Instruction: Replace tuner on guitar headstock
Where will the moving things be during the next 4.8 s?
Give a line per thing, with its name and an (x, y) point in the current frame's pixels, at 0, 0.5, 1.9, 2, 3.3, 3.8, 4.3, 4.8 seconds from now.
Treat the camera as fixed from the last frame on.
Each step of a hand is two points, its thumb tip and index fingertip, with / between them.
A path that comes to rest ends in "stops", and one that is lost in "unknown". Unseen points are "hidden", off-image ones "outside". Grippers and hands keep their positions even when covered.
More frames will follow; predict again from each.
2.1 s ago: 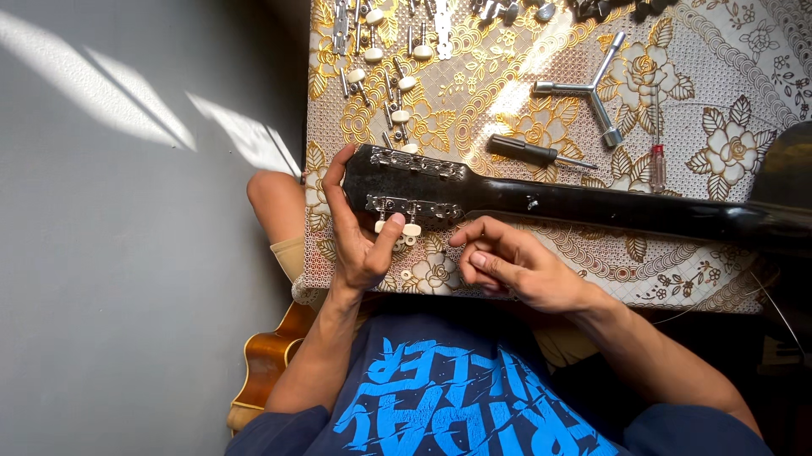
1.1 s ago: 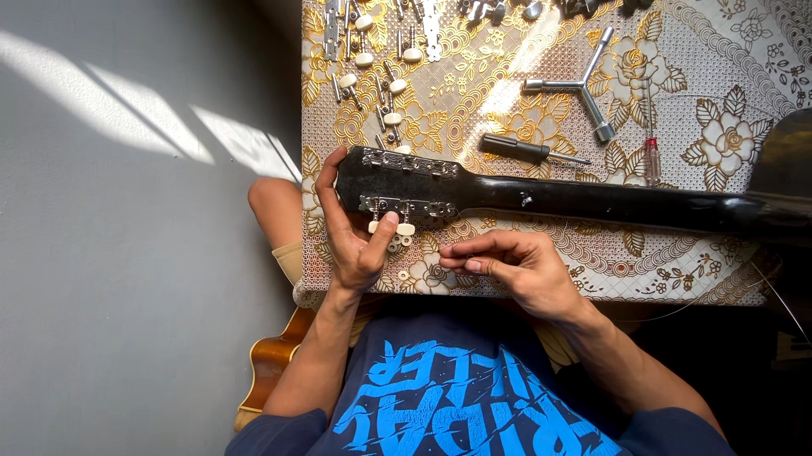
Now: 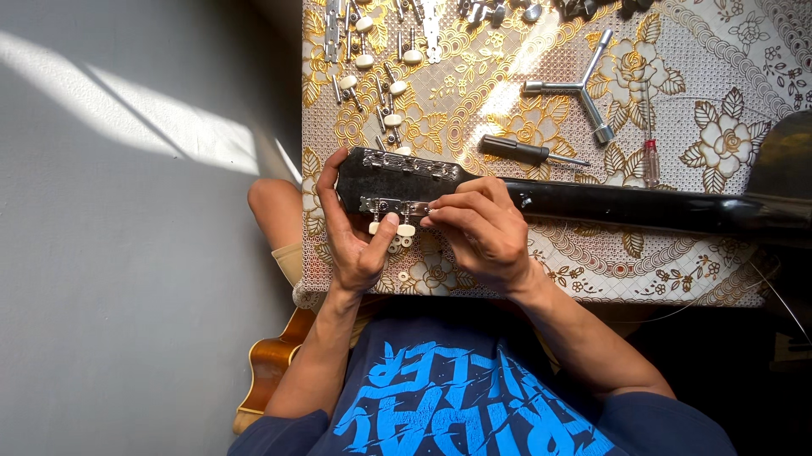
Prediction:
black-handled screwdriver: (532, 152) (532, 152) (532, 152) (532, 152) (532, 152) (532, 152) (492, 147) (488, 203)
right hand: (427, 210)/(429, 215) (415, 211)/(411, 211) (444, 224)/(443, 218) (459, 247)/(457, 249) (420, 206)/(413, 213) (420, 212)/(411, 214) (496, 158)/(491, 135) (501, 210)/(529, 184)

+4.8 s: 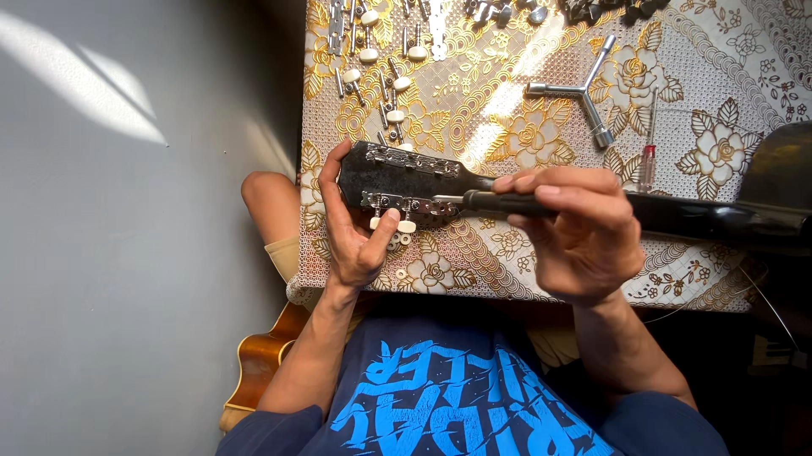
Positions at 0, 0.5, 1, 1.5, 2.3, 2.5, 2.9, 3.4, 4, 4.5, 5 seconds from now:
black-handled screwdriver: (495, 201) (469, 211) (461, 208) (448, 215) (434, 217) (437, 217) (439, 217) (447, 222) (432, 217) (422, 219) (420, 223)
right hand: (508, 209)/(538, 183) (476, 222)/(498, 207) (480, 217)/(491, 203) (455, 227)/(459, 216) (455, 229)/(447, 215) (464, 243)/(456, 223) (450, 241)/(449, 226) (445, 232)/(455, 208) (440, 223)/(444, 222) (443, 223)/(454, 220) (442, 230)/(459, 230)

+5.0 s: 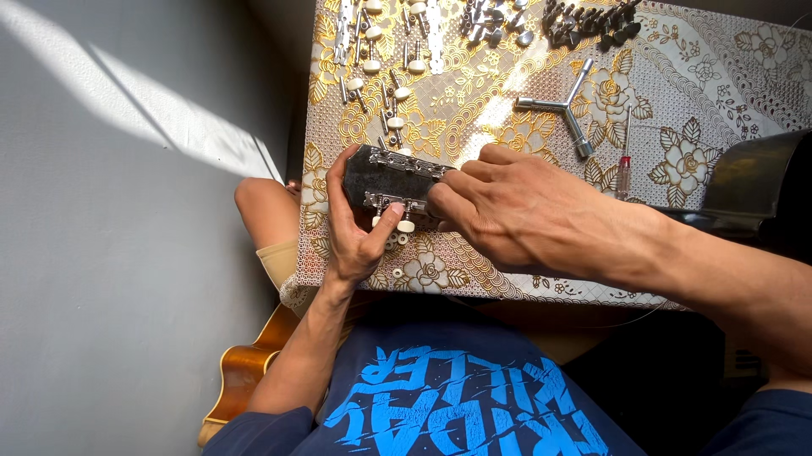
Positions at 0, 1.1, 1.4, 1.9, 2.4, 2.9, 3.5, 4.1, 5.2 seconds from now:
right hand: (450, 215)/(465, 217) (429, 235)/(460, 212) (448, 217)/(471, 217) (450, 214)/(465, 214) (452, 209)/(469, 213) (452, 213)/(463, 213) (454, 222)/(457, 211) (452, 209)/(465, 215) (455, 217)/(459, 216)

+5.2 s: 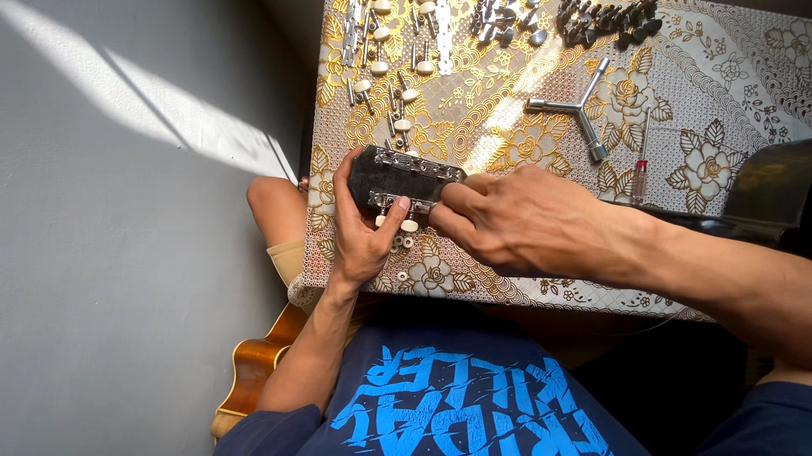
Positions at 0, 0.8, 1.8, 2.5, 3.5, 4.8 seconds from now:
right hand: (457, 225)/(461, 224) (448, 211)/(460, 207) (454, 228)/(457, 223) (445, 223)/(452, 219) (445, 219)/(459, 206) (440, 227)/(452, 223)

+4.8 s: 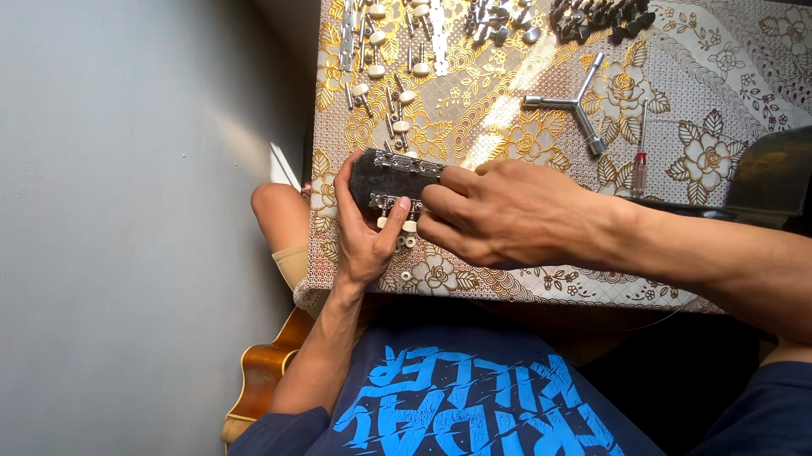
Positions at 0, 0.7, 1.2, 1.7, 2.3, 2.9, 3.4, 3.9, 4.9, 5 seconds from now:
black-handled screwdriver: hidden hidden hidden hidden hidden (462, 216) (513, 222) (477, 243) (485, 247) (486, 246)
left hand: (403, 199)/(360, 153) (403, 199)/(361, 152) (404, 199)/(362, 152) (405, 198)/(362, 152) (404, 200)/(361, 155) (406, 201)/(364, 154) (407, 203)/(360, 149) (410, 204)/(361, 149) (357, 89)/(362, 76) (365, 86)/(363, 69)
right hand: (440, 223)/(451, 219) (454, 226)/(465, 224) (454, 213)/(460, 209) (441, 219)/(452, 209) (454, 217)/(456, 221) (466, 226)/(491, 226) (539, 227)/(529, 213) (494, 248)/(488, 236) (521, 246)/(521, 235) (526, 245)/(523, 236)

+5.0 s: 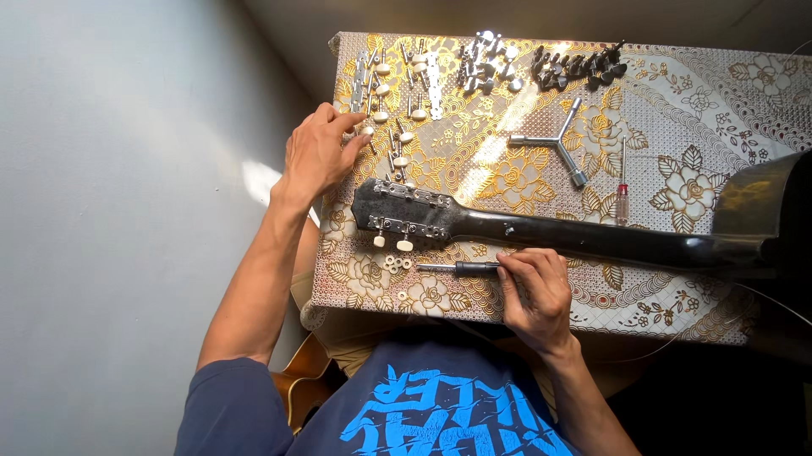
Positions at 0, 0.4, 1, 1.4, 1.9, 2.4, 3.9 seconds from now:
tuning peg with cream button: (369, 136) (367, 138) (354, 140) (343, 142) (329, 144) (424, 288) (437, 254)
left hand: (363, 129)/(362, 116) (366, 140)/(365, 128) (367, 147)/(363, 139) (370, 144)/(363, 145) (334, 152)/(327, 137) (416, 291)/(415, 281) (437, 261)/(433, 270)
right hand: (502, 266)/(498, 257) (503, 265)/(499, 258) (502, 264)/(498, 256) (501, 263)/(498, 258) (495, 228)/(489, 221) (357, 140)/(354, 140) (434, 268)/(441, 260)

